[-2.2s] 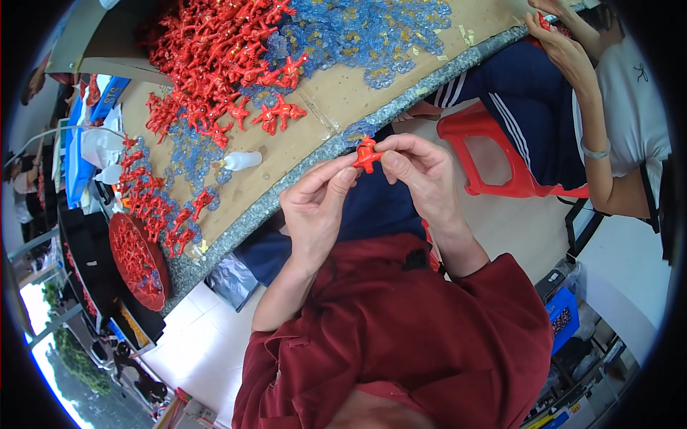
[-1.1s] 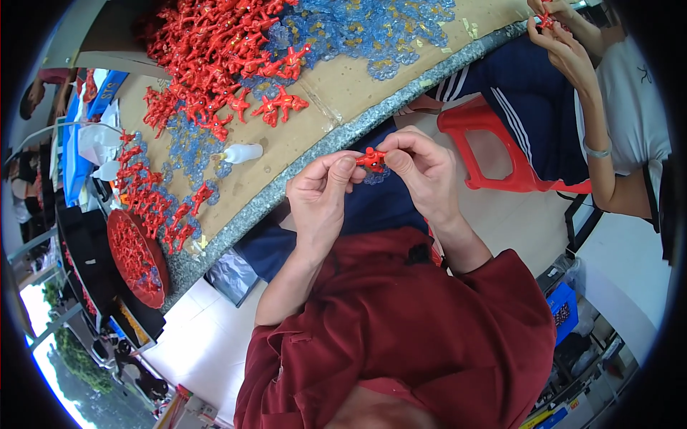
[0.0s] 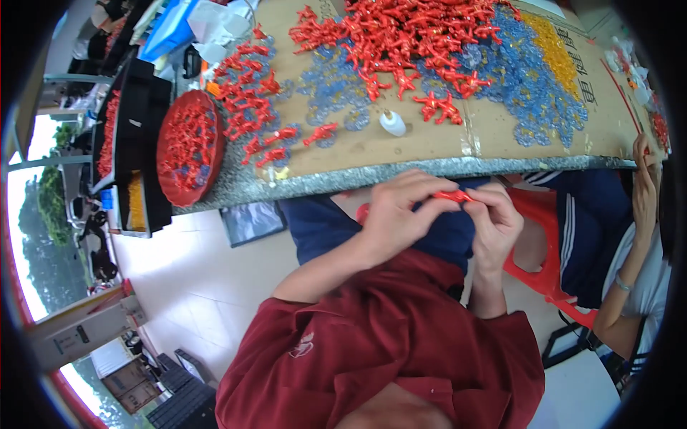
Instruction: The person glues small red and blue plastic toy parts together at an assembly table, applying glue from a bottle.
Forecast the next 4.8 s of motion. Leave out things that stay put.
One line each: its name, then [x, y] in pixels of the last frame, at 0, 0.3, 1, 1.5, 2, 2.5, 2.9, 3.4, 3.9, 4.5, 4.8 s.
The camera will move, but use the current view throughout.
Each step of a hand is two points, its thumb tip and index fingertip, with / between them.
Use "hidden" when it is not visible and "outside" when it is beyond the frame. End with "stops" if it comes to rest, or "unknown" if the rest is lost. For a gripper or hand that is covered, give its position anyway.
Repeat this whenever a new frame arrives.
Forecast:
white glue bottle: [393, 123] [393, 123] [393, 123] [393, 123] [393, 123] [405, 120] [416, 167] [441, 190] [432, 199] [434, 199] [447, 164]
red figure on blue base: [454, 196] [424, 182] [381, 191] [271, 53] hidden hidden hidden hidden hidden hidden hidden
red toy figure: hidden hidden hidden hidden hidden [284, 32] [386, 185] [367, 183] [371, 181] [377, 181] [371, 184]
left hand: [452, 207]/[451, 189] [397, 183]/[409, 177] [377, 192]/[375, 174] [272, 52]/[262, 49] [323, 38]/[320, 26] [288, 36]/[282, 41] [378, 184]/[381, 171] [350, 177]/[375, 167] [353, 172]/[382, 164] [361, 174]/[391, 167] [356, 180]/[383, 167]
right hand: [463, 201]/[468, 192] [440, 190]/[440, 176] [435, 201]/[435, 190] [443, 169]/[440, 162] [384, 145]/[393, 110] [398, 130]/[406, 111] [406, 177]/[414, 146] [422, 196]/[438, 167] [415, 207]/[429, 177] [417, 209]/[428, 181] [426, 179]/[438, 152]

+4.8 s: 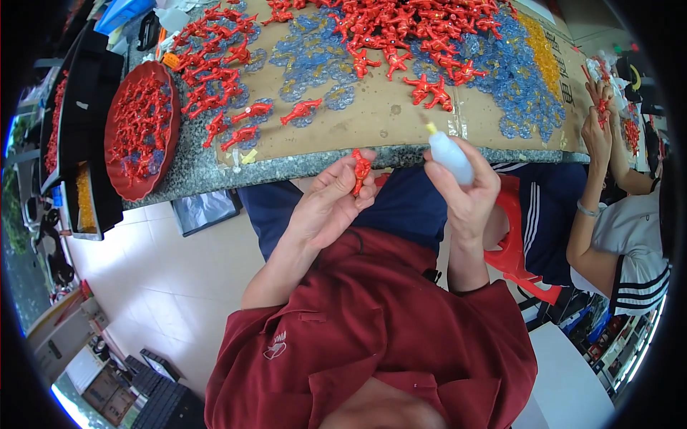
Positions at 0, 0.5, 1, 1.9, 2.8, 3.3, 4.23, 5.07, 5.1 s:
white glue bottle: [450, 157] [387, 102] stops
red toy figure: [361, 172] [343, 174] [367, 175] [398, 169] [395, 178] [403, 182] [391, 184] [389, 189] [389, 190]
translucent blue toy base: hidden hidden hidden [425, 163] [424, 185] [430, 186] [413, 192] [405, 209] [407, 208]
left hand: [345, 166]/[372, 153] [331, 168]/[353, 156] [359, 165]/[379, 157] [388, 159]/[413, 154] [392, 178]/[396, 165] [396, 180]/[405, 173] [394, 184]/[398, 175] [391, 194]/[401, 192] [392, 193]/[402, 191]
right hand: [423, 169]/[437, 143] [410, 116]/[420, 92] [469, 102]/[486, 81] [432, 176]/[433, 142] [436, 184]/[429, 165] [434, 186]/[426, 173] [413, 194]/[414, 179] [398, 212]/[411, 195] [400, 211]/[412, 194]

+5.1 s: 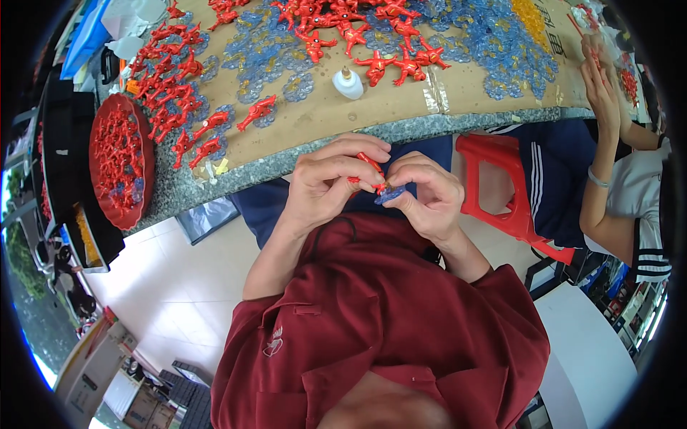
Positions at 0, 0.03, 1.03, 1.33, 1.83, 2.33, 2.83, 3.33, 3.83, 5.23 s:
white glue bottle: [348, 84] [348, 84] [348, 84] [348, 84] [353, 86] [241, 144] [215, 129] [400, 109] [422, 101] [393, 159]
red toy figure: [371, 175] [372, 175] [312, 159] [268, 140] [268, 140] hidden hidden hidden hidden hidden
translucent blue toy base: [390, 195] [392, 194] [320, 154] [263, 145] [263, 145] hidden hidden hidden hidden hidden
red toy figure: [315, 45] [315, 45] [315, 45] [315, 45] [315, 45] [315, 45] [315, 45] [315, 45] [333, 50] [307, 137]
red figure on blue base: [258, 112] [258, 112] [258, 112] [258, 112] [258, 112] [203, 108] [189, 94] hidden hidden hidden
red figure on blue base: [213, 122] [213, 122] [213, 122] [213, 122] [213, 122] [188, 100] hidden hidden hidden hidden
left hand: [370, 182]/[379, 179] [372, 181]/[381, 178] [314, 167]/[305, 142] [275, 147]/[238, 111] [267, 147]/[202, 131] [221, 133]/[164, 116] [196, 117]/[145, 102] [291, 87]/[274, 66] [346, 65]/[329, 48] [293, 138]/[323, 120]
right hand: [381, 201]/[392, 180] [382, 199]/[393, 179] [376, 165]/[387, 134] [379, 120]/[391, 91] [356, 106]/[363, 74] [248, 157]/[240, 130] [226, 138]/[220, 111] [383, 122]/[390, 90] [398, 111]/[408, 80] [367, 173]/[383, 132]

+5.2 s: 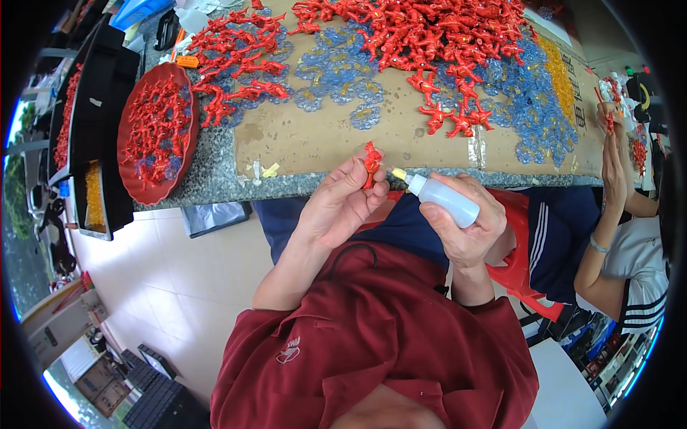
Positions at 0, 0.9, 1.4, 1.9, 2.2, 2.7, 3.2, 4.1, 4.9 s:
white glue bottle: [444, 199] [408, 157] [324, 133] stops
red toy figure: [371, 164] [342, 176] [321, 189] [364, 183] [367, 188] [375, 194] [378, 199] [374, 212] [336, 192]
translucent blue toy base: [365, 116] [365, 116] [365, 116] [392, 183] [404, 197] [395, 207] [396, 212] [390, 230] [357, 205]
left hand: [354, 161]/[380, 151] [328, 176]/[342, 170] [308, 190]/[321, 179] [349, 183]/[369, 170] [364, 196]/[371, 176] [371, 199]/[373, 181] [375, 202]/[377, 185] [376, 219]/[377, 206] [337, 201]/[337, 180]
right hand: [416, 207]/[437, 175] [395, 169]/[404, 137] [375, 124]/[368, 103] [394, 190]/[389, 165] [407, 200]/[399, 179] [404, 205]/[396, 188] [398, 218]/[398, 194] [391, 234]/[400, 217] [382, 210]/[386, 182]

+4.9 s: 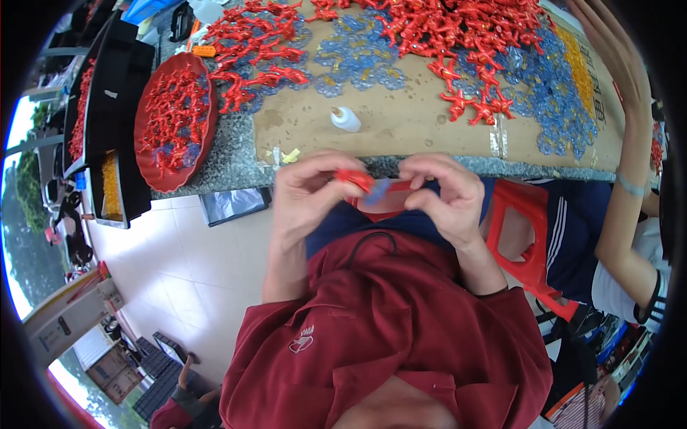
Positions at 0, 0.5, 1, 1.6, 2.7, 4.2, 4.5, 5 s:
white glue bottle: [345, 119] [374, 128] [488, 140] [430, 145] [458, 193] [358, 113] stops
red toy figure: [355, 179] [319, 142] [285, 108] stops
translucent blue toy base: [377, 192] [331, 148] [290, 111] stops
red toy figure: [457, 104] [457, 104] [444, 109] [404, 150] [381, 150] [351, 172] [358, 175] [361, 163]
translucent blue toy base: hidden hidden hidden hidden hidden [402, 107] [390, 114] [399, 156]
left hand: [356, 188]/[356, 167] [321, 114]/[309, 96] [443, 120]/[442, 91] [407, 172]/[408, 129] [363, 146]/[385, 133] [336, 175]/[355, 154] [342, 179]/[363, 161] [347, 165]/[361, 147]
right hand: [401, 197]/[406, 168] [377, 140]/[384, 114] [476, 145]/[490, 126] [420, 151]/[434, 124] [431, 201]/[449, 168] [419, 115]/[410, 96] [411, 120]/[402, 102] [417, 156]/[410, 145]

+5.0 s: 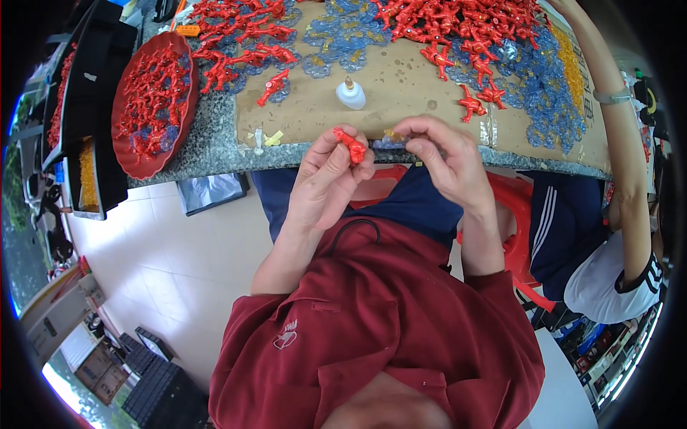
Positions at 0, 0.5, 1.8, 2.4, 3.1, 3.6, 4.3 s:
white glue bottle: [350, 94] [350, 94] [350, 94] [350, 94] [350, 94] [350, 94] [379, 103]
red toy figure: [351, 146] [369, 159] hidden [387, 173] [392, 187] [384, 182] [277, 115]
translucent blue toy base: [390, 140] [415, 162] [414, 174] [408, 186] [405, 204] [400, 195] [285, 129]
left hand: [335, 148]/[351, 129] [356, 161]/[368, 144] unknown
right hand: [408, 141]/[401, 129] [417, 161]/[406, 145] [423, 171]/[408, 162] [408, 186]/[411, 169] [397, 202]/[409, 186] [392, 196]/[399, 175] [375, 116]/[386, 89]

